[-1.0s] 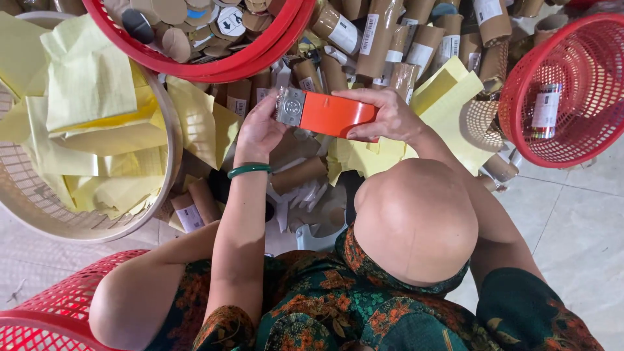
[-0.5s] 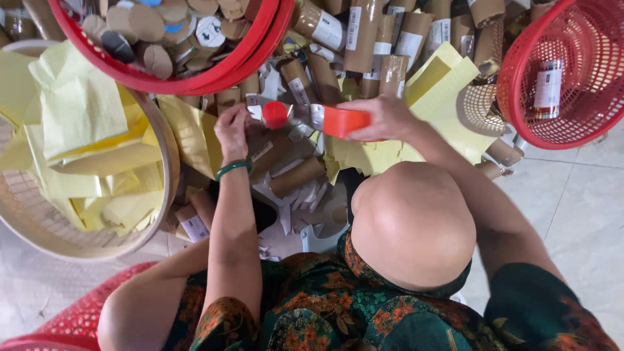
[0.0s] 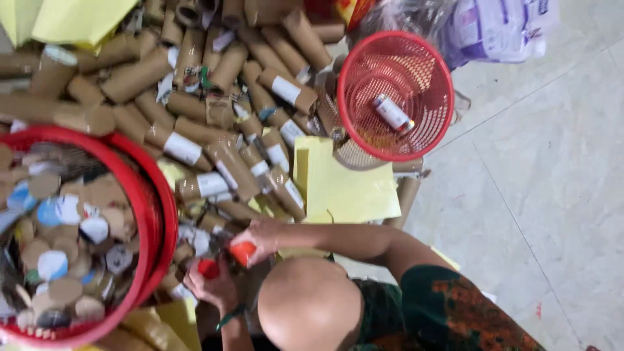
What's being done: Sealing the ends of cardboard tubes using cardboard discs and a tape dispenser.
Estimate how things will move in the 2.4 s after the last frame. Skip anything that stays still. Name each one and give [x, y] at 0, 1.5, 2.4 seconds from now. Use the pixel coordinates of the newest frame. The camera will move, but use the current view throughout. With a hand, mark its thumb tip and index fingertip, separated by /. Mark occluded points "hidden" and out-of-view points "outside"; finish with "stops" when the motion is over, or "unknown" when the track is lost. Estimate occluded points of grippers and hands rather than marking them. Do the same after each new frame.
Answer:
orange tape dispenser: [240, 251] [370, 127] [373, 129]
tube with red end cap: [207, 269] [303, 107] [304, 100]
left hand: [219, 254]/[198, 256] [310, 122]/[303, 84] [308, 116]/[311, 78]
right hand: [250, 268]/[231, 242] [384, 150]/[388, 117] [382, 148]/[391, 115]

